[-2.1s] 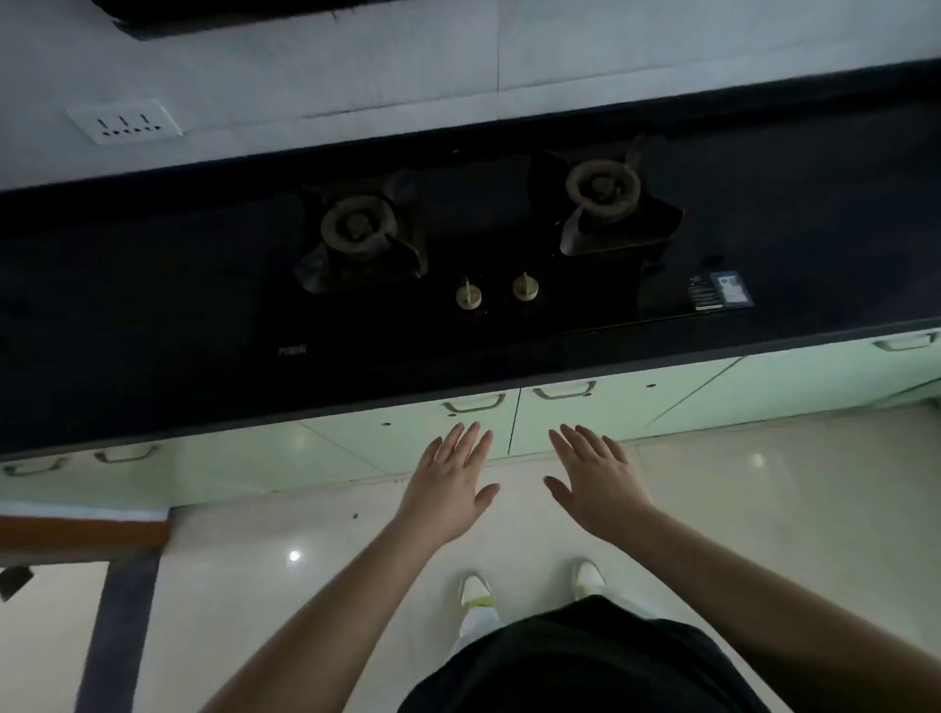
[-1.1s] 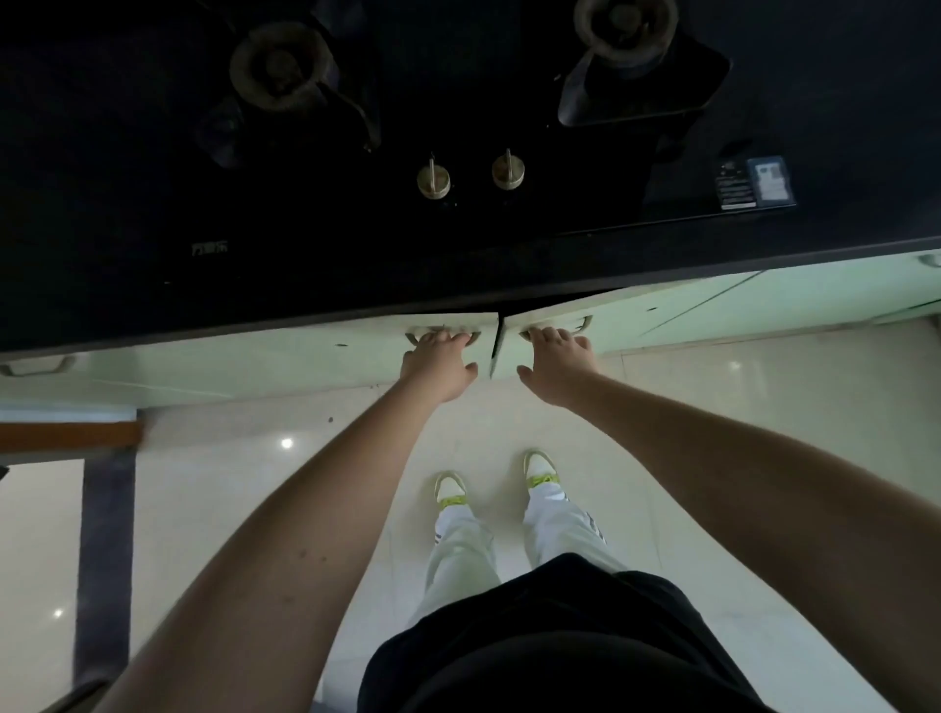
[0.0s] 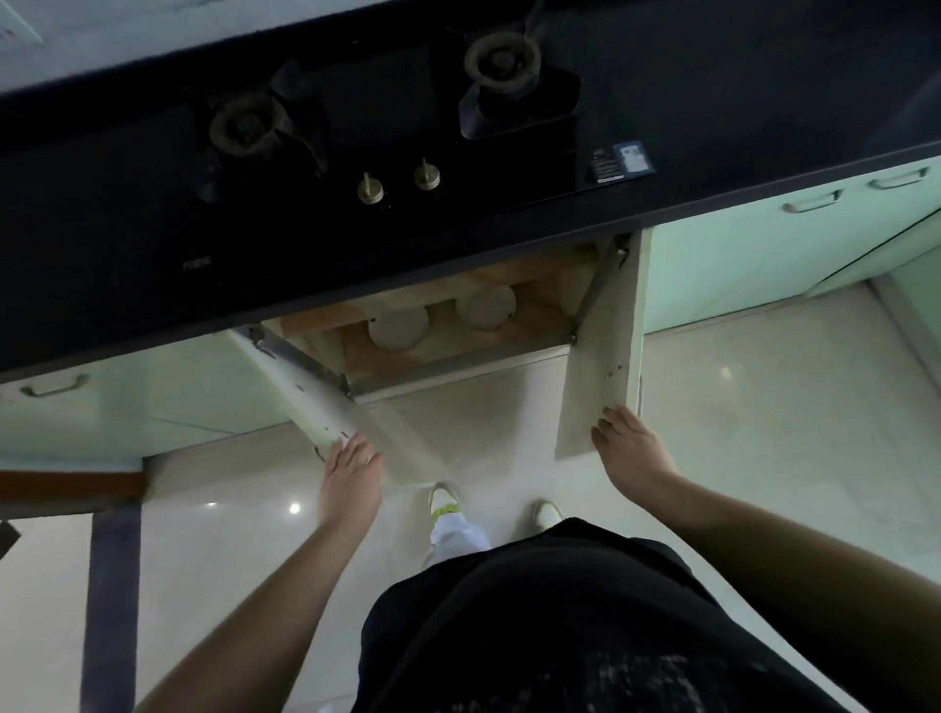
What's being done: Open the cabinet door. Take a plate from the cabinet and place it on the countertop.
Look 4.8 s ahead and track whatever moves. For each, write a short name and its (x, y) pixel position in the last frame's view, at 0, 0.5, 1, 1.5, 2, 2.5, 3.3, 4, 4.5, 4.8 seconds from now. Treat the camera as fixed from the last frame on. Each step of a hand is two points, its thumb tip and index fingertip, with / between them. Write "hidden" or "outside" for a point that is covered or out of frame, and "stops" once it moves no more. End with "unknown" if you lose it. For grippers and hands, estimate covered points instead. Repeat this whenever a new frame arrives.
pale green cabinet door: (303, 400) (311, 412) (305, 426) (294, 422) (288, 400) stops
pale green cabinet door: (606, 350) (665, 345) (648, 348) stops
left hand: (362, 478)/(379, 452) (392, 501)/(382, 492) (300, 559)/(294, 542) (242, 573)/(234, 563) (341, 459)/(336, 430) (442, 355)/(425, 318) (462, 303)/(459, 279) (470, 264)/(463, 238) (460, 241)/(457, 233) (456, 250)/(453, 239)
right hand: (605, 447)/(595, 419) (669, 444)/(668, 427) (509, 459)/(508, 415) (446, 480)/(450, 434) (474, 439)/(487, 390) (506, 350)/(518, 306) (492, 291)/(508, 262) (498, 254)/(512, 227) (515, 241)/(522, 227) (510, 254)/(524, 233)

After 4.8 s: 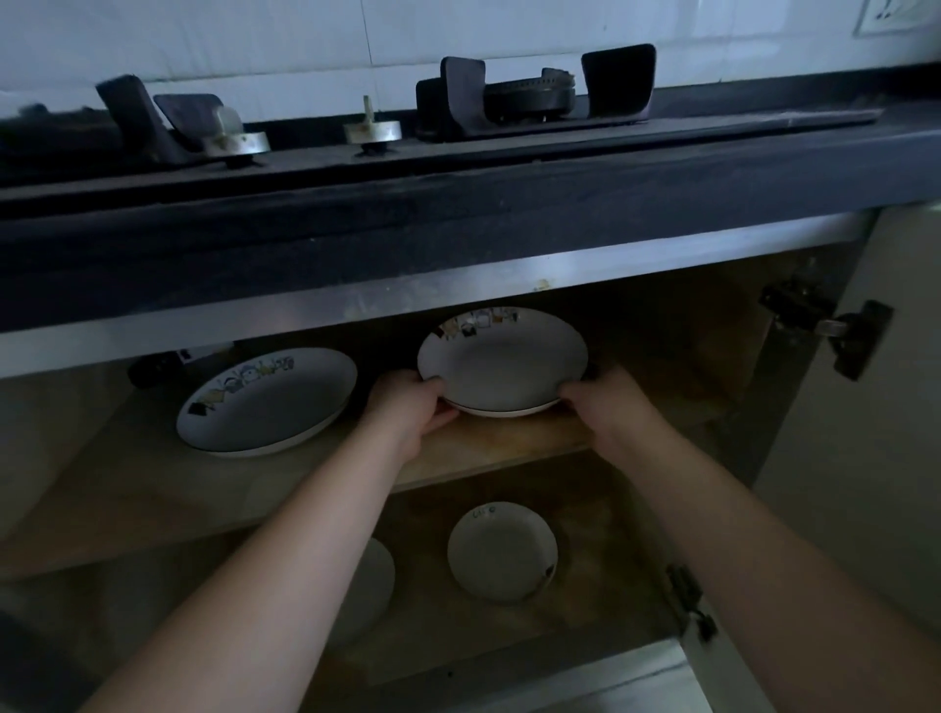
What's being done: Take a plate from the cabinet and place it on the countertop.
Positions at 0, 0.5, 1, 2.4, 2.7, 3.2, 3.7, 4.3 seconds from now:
white plate with red, orange and blue cartoon figures: (503, 360) (498, 407) (488, 475) hidden hidden hidden hidden hidden
left hand: (443, 383)/(439, 370) (414, 422)/(397, 388) (384, 494)/(391, 449) unknown
right hand: (551, 388)/(571, 360) (593, 423)/(591, 406) (598, 473)/(584, 435) unknown

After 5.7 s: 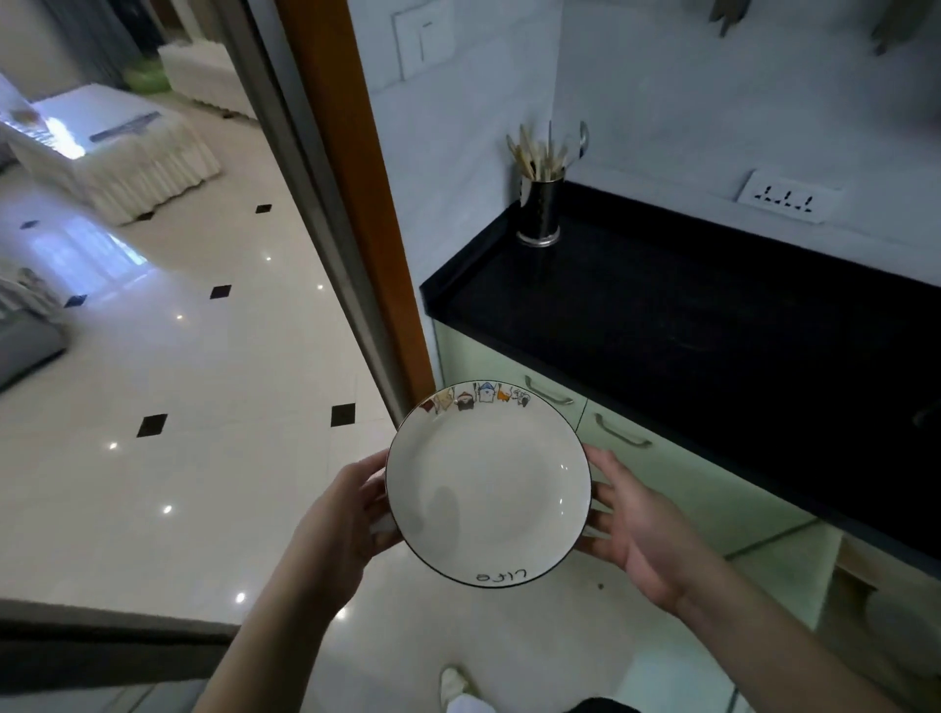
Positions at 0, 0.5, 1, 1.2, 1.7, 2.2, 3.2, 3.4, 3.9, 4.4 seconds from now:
white plate with red, orange and blue cartoon figures: (488, 484) (474, 391) (543, 298) (554, 287) (546, 279) (548, 278) stops
left hand: (390, 463)/(414, 451) (406, 363)/(417, 366) (499, 282)/(498, 283) (510, 312)/(506, 284) (497, 249)/(510, 262) (500, 244)/(516, 260) (496, 236)/(511, 252) (497, 236)/(510, 252) (497, 230)/(507, 245) (493, 229)/(500, 234)
right hand: (597, 448)/(564, 444) (578, 366)/(549, 366) (622, 283)/(602, 291) (622, 266)/(604, 275) (602, 269)/(597, 282) (593, 275)/(605, 290) (617, 277)/(605, 293) (622, 276)/(605, 291) (623, 274)/(604, 289) (621, 284)/(607, 289)

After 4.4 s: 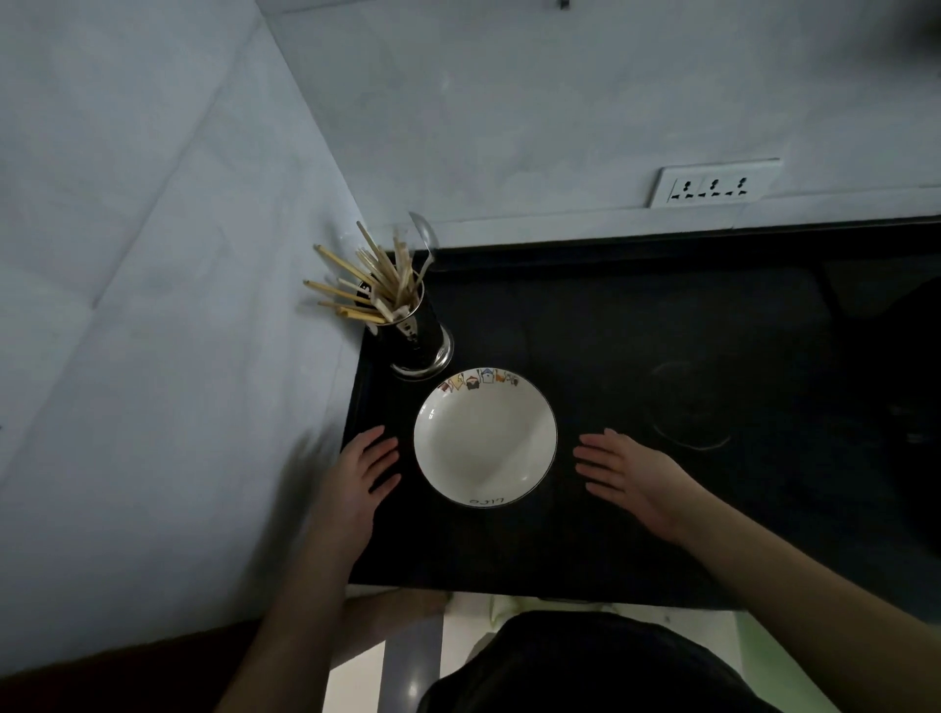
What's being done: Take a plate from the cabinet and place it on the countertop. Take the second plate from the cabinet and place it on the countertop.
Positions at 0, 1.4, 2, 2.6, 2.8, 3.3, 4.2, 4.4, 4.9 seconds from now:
left hand: (371, 439)/(383, 429) (518, 646)/(519, 560) outside unknown
right hand: (601, 436)/(579, 438) (623, 703)/(645, 618) outside unknown

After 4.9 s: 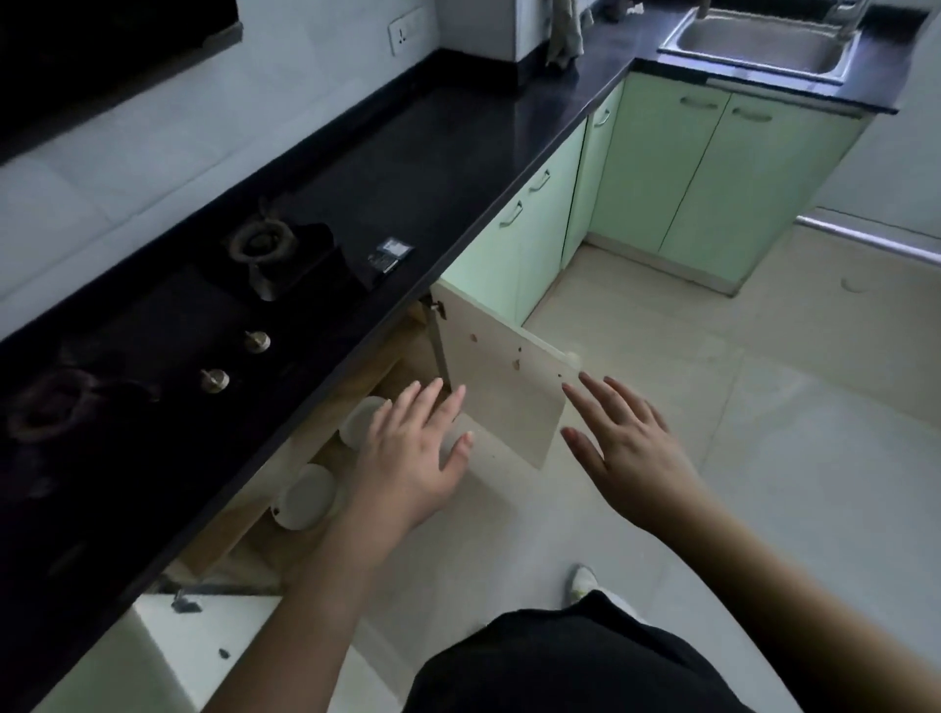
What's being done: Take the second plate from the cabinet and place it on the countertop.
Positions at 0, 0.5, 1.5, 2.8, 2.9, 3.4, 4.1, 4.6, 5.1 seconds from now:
white plate with yellow and grey cartoon figures: (254, 469) (254, 469) (254, 469) (254, 469) (254, 469) (253, 463) (253, 454) (267, 460) (299, 483)
left hand: (466, 431)/(458, 379) (456, 426)/(419, 399) (268, 586)/(234, 572) (254, 491)/(225, 485) (256, 490)/(228, 483) (220, 472)/(191, 470) (171, 499)/(199, 483) (184, 509)/(216, 484) (245, 538)/(265, 515)
right hand: (570, 428)/(565, 378) (500, 371)/(479, 335) (325, 510)/(304, 477) (290, 476)/(272, 461) (288, 472)/(272, 457) (274, 443)/(255, 427) (270, 399)/(258, 402) (287, 401)/(275, 412) (337, 419)/(322, 435)

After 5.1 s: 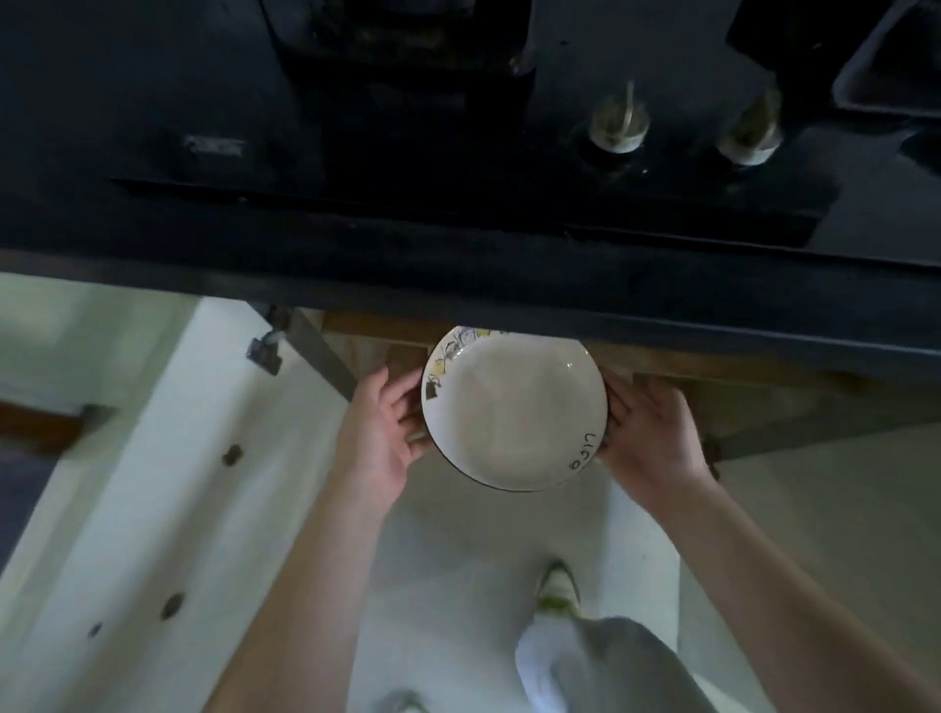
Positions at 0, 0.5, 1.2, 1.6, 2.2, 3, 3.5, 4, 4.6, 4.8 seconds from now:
white plate with yellow and grey cartoon figures: (515, 406) outside hidden hidden hidden hidden hidden hidden hidden hidden
left hand: (388, 369)/(433, 370) outside/(300, 667) unknown
right hand: (640, 379)/(593, 368) (779, 657)/(642, 596) unknown

